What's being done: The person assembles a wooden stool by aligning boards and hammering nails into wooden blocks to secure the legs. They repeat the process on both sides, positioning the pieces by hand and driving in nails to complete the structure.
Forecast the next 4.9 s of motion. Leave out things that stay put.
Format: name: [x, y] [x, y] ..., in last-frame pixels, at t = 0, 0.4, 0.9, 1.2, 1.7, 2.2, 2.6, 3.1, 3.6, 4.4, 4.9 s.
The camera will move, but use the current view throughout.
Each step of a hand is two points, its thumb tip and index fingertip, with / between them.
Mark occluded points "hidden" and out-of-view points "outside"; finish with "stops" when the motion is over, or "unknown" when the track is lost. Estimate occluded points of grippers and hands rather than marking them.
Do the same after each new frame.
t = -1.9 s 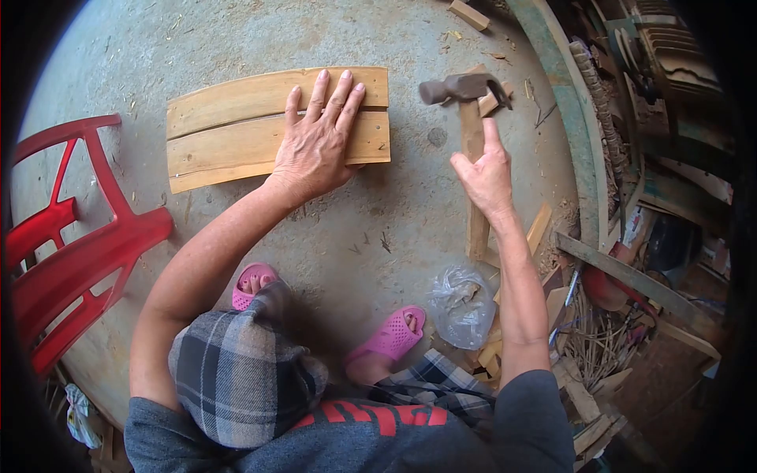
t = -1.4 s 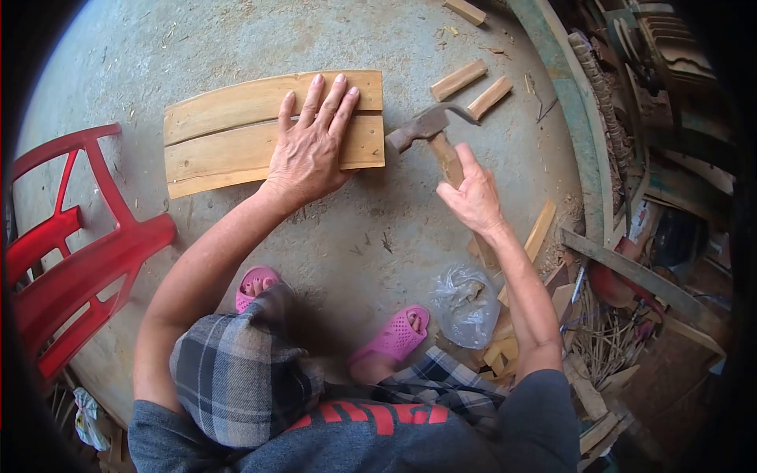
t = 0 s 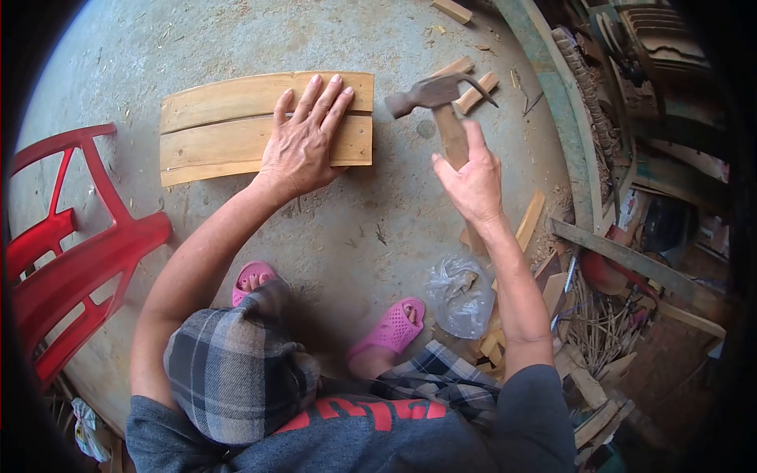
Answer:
claw hammer with wooden handle: [452, 136] [430, 180] [459, 159] [402, 178] [453, 160] [471, 155] [461, 147] [418, 184] [454, 183] [463, 152] [425, 157]
right hand: [440, 157]/[456, 125] [419, 201]/[435, 161] [454, 195]/[468, 148] [421, 203]/[419, 163] [438, 193]/[446, 147] [439, 183]/[446, 143] [433, 172]/[449, 124] [419, 210]/[430, 161] [442, 210]/[459, 161] [435, 177]/[440, 141] [423, 184]/[424, 138]

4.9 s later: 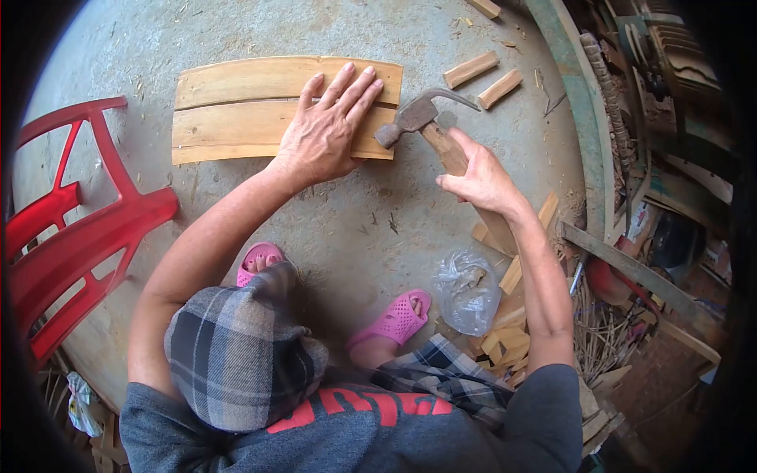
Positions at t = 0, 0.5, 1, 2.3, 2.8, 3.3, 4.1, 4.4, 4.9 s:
claw hammer with wooden handle: [447, 149] [474, 147] [531, 166] [494, 172] [449, 180] [474, 163] [476, 185] [441, 182] [477, 193]
wooden stool with two-plank top: [286, 106] [285, 105] [289, 105] [293, 106] [300, 104] [303, 104] [306, 105] [309, 106] [315, 107]
left hand: [356, 150]/[380, 80] [356, 147]/[377, 81] [359, 152]/[380, 85] [364, 159]/[391, 88] [372, 153]/[396, 88] [370, 157]/[398, 93] [373, 154]/[368, 84] [361, 125]/[377, 86] [367, 130]/[383, 92]
right hand: [443, 176]/[447, 130] [470, 169]/[479, 125] [485, 182]/[507, 136] [478, 183]/[494, 158] [453, 178]/[459, 153] [472, 178]/[476, 151] [452, 206]/[477, 171] [445, 197]/[454, 169] [463, 215]/[479, 183]

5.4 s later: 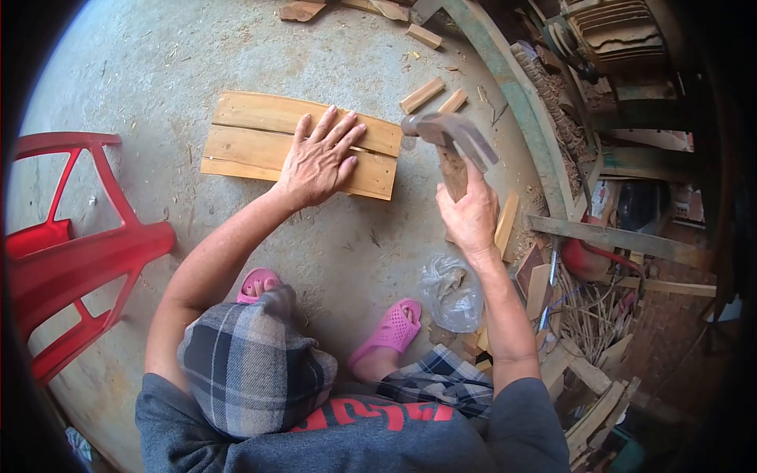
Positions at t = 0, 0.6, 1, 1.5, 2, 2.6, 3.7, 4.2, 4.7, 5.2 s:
claw hammer with wooden handle: [452, 166] [450, 149] [428, 222] [415, 238] [416, 234] [416, 234] [420, 236] [438, 222] [433, 211] [431, 206]
small metal nail: hidden hidden hidden hidden hidden [375, 225] [395, 135] [394, 136] [394, 139] [399, 124]
left hand: [356, 161]/[358, 123] [380, 168]/[369, 119] [338, 243]/[339, 238] [353, 238]/[354, 232] [325, 210]/[332, 206] [365, 224]/[370, 216] [391, 134]/[392, 130] [389, 138]/[389, 133] [390, 137]/[389, 133] [398, 122]/[395, 119]
right hand: [445, 183]/[463, 153] [439, 169]/[455, 139] [413, 207]/[426, 195] [403, 227]/[412, 224] [343, 252]/[354, 245] [381, 234]/[391, 231] [415, 222]/[414, 219] [427, 209]/[433, 209] [417, 203]/[427, 199] [413, 205]/[423, 200]

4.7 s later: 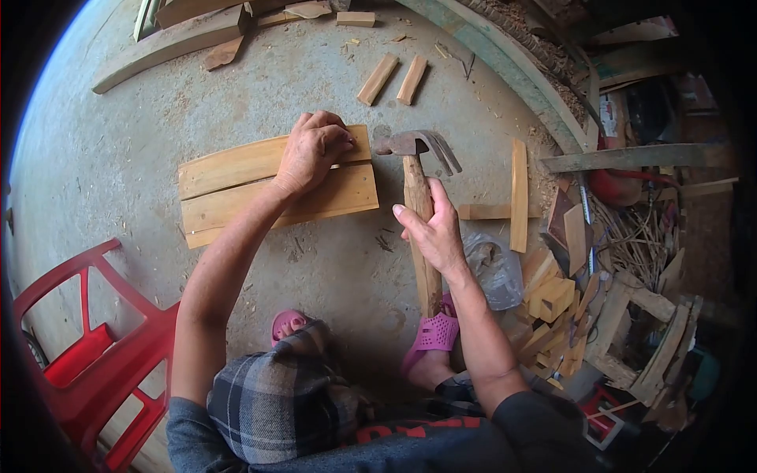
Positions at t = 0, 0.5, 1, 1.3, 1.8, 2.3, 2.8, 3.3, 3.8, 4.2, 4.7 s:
small metal nail: [352, 143] [354, 124] [354, 122] [355, 120] [351, 127] [347, 133] [345, 130] [349, 136] [352, 142] [354, 144] [350, 132]
left hand: [347, 143]/[345, 139] [350, 124]/[347, 121] [352, 130]/[352, 121] [348, 121]/[347, 117] [343, 128]/[342, 125] [339, 134]/[339, 131] [341, 129]/[340, 125] [342, 138]/[343, 134] [343, 145]/[343, 140] [344, 143]/[343, 139] [341, 133]/[342, 128]
right hand: [397, 205]/[410, 194] [394, 208]/[406, 196] [397, 211]/[409, 204] [400, 214]/[412, 209] [403, 215]/[413, 209] [404, 212]/[412, 205] [399, 216]/[407, 205] stops

